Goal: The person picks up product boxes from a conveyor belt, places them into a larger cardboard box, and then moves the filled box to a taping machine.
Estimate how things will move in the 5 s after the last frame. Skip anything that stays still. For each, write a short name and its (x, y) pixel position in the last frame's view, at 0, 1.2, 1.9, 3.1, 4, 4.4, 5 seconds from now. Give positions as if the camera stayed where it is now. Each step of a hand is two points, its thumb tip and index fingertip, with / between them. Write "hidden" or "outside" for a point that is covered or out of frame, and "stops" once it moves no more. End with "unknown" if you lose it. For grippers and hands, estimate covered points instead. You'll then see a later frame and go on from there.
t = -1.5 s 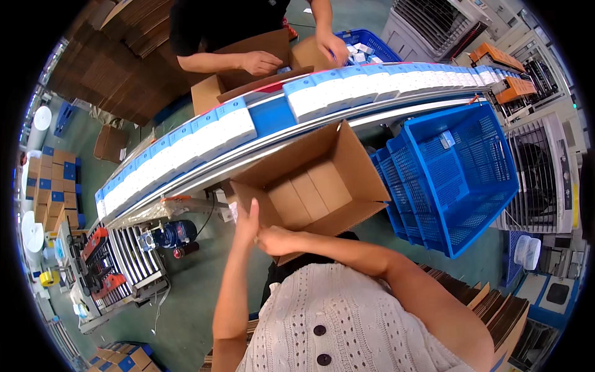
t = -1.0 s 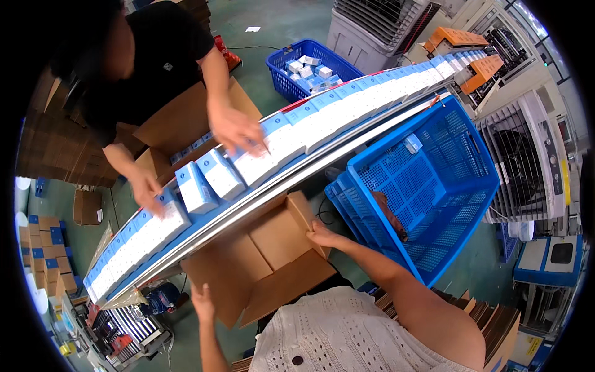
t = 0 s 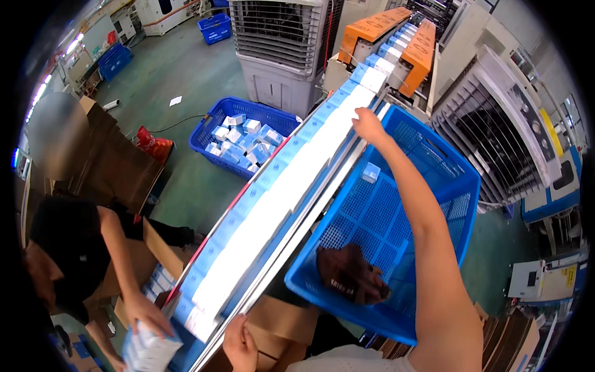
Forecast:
row of five blue-and-white packs: hidden hidden hidden (265, 212) outside (277, 353) (277, 350)
left hand: (245, 330)/(244, 321) (232, 310)/(233, 305) (226, 321)/(223, 315) (222, 272)/(194, 263) outside (250, 364)/(244, 349) outside/(218, 365)
right hand: (349, 121)/(352, 116) (360, 97)/(359, 92) (335, 112)/(340, 112) (304, 136)/(310, 135) (273, 355)/(275, 320) (302, 336)/(302, 334) (225, 260)/(228, 240)

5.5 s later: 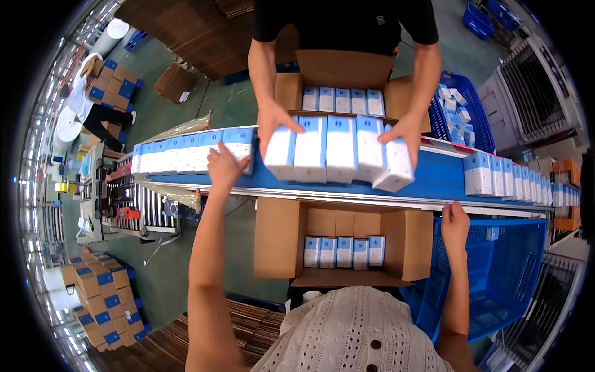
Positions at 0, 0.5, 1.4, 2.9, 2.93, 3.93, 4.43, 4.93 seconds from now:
row of five blue-and-white packs: hidden hidden (425, 163) (337, 145) (339, 146) (368, 228) (365, 237) (377, 234)
left hand: (245, 157)/(219, 141) (353, 180)/(345, 155) (363, 151)/(342, 132) (287, 156)/(264, 136) (288, 158)/(264, 134) (360, 243)/(361, 233) (369, 255)/(374, 247) (340, 257)/(345, 251)
right hand: (448, 204)/(450, 213) (362, 158)/(370, 147) (455, 173)/(461, 167) (381, 158)/(399, 150) (387, 162)/(405, 152) (379, 246)/(386, 236) (382, 253)/(386, 250) (377, 246)/(376, 245)

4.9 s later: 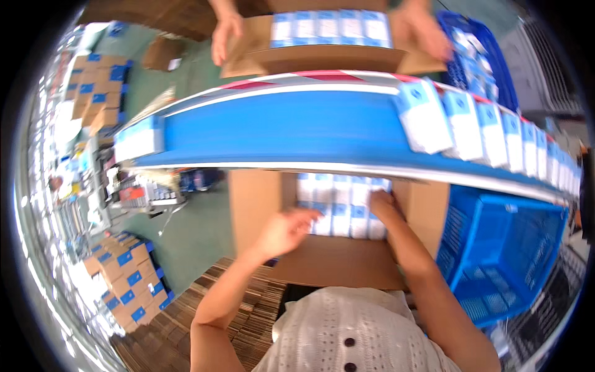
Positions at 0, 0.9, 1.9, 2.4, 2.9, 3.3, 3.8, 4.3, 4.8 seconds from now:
row of five blue-and-white packs: (491, 135) (402, 104) (372, 229) stops
row of five blue-and-white packs: hidden hidden (521, 149) (521, 149) (422, 112) (439, 125) (397, 236) (406, 215) (410, 210)
left hand: (308, 225)/(315, 217) (325, 92)/(297, 89) (186, 173)/(183, 160) (158, 141)/(138, 134) (323, 90)/(310, 95) (313, 103)/(283, 86) (349, 220)/(319, 192) (386, 222)/(398, 204) (389, 218)/(402, 194)
right hand: (374, 202)/(374, 200) (457, 99)/(467, 106) (427, 239)/(428, 238) (450, 255)/(454, 256) (482, 109)/(487, 118) (471, 116)/(482, 106) (422, 227)/(445, 215) (434, 219)/(433, 213) (440, 222)/(434, 217)

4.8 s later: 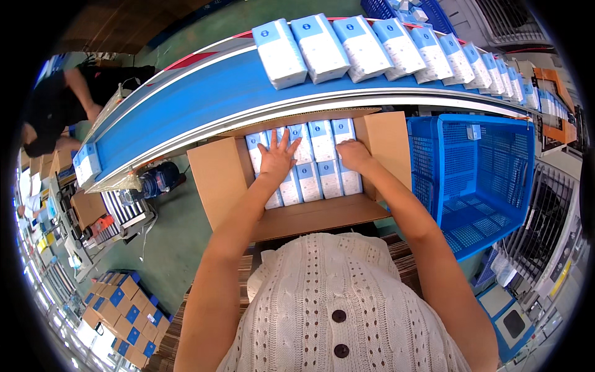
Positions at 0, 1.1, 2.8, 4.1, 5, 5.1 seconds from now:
row of five blue-and-white packs: (300, 144) (306, 143) (309, 142) (316, 145) stops
left hand: (294, 159)/(299, 137) (298, 154)/(302, 136) (260, 166)/(263, 161) (296, 138)/(290, 147) (296, 146)/(294, 150) (294, 147)/(292, 150)
right hand: (346, 154)/(342, 152) (349, 169)/(344, 169) (480, 78)/(472, 81) (274, 60)/(284, 46) (325, 150)/(326, 148) (317, 151)/(317, 149)

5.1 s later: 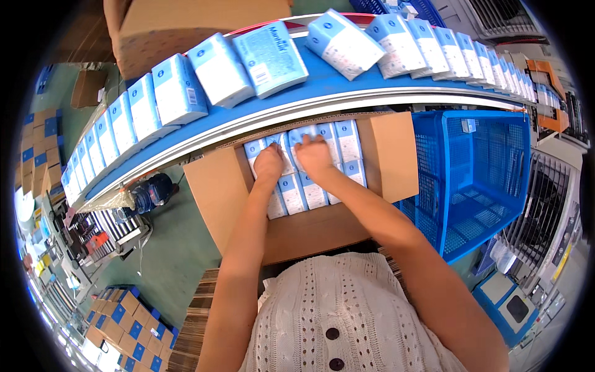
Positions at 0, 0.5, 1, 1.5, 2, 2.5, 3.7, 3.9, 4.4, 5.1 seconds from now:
row of five blue-and-white packs: hidden (397, 44) (385, 44) (372, 39) (324, 194) stops
row of five blue-and-white packs: hidden hidden hidden hidden hidden hidden hidden hidden (384, 42) (290, 50)
left hand: (279, 148)/(278, 152) (206, 78)/(188, 67) (311, 40)/(277, 28) (306, 28)/(256, 19) (263, 211)/(252, 185) (274, 203)/(278, 175) (339, 185)/(340, 162) (340, 174)/(338, 161) (290, 61)/(280, 42) (197, 59)/(181, 48)
right hand: (304, 152)/(304, 150) (405, 64)/(410, 73) (436, 51)/(439, 54) (421, 38)/(435, 37) (386, 193)/(389, 187) (404, 182)/(409, 182) (406, 158)/(409, 160) (402, 160)/(405, 161) (427, 56)/(427, 55) (377, 38)/(378, 40)

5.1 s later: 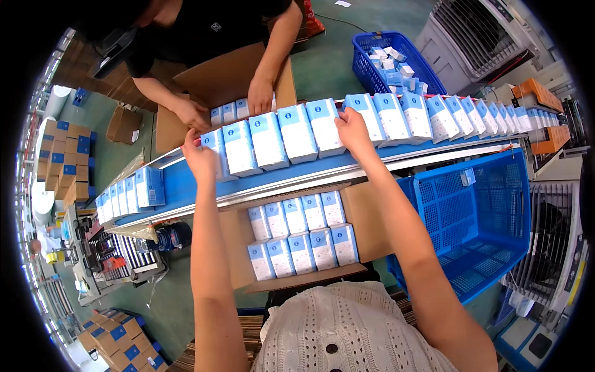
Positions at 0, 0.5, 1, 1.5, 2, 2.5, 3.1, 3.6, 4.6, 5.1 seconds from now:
row of five blue-and-white packs: (268, 140) (239, 150) (217, 159) (209, 161) (248, 149) (209, 162) (209, 193) (303, 219) (297, 220) (296, 216)
left hand: (206, 143)/(195, 133) (191, 153)/(190, 157) (177, 160)/(174, 164) (167, 165)/(161, 168) (198, 155)/(192, 157) (173, 167)/(179, 178) (172, 210)/(163, 198) (275, 230)/(250, 220) (280, 221)/(266, 228) (286, 214)/(274, 220)
right hand: (335, 120)/(337, 121) (300, 124)/(310, 122) (261, 132)/(268, 130) (257, 86)/(263, 92) (219, 153)/(212, 146) (245, 161)/(255, 151) (258, 187)/(286, 147) (335, 218)/(349, 206) (347, 225)/(353, 228) (387, 215)/(386, 215)

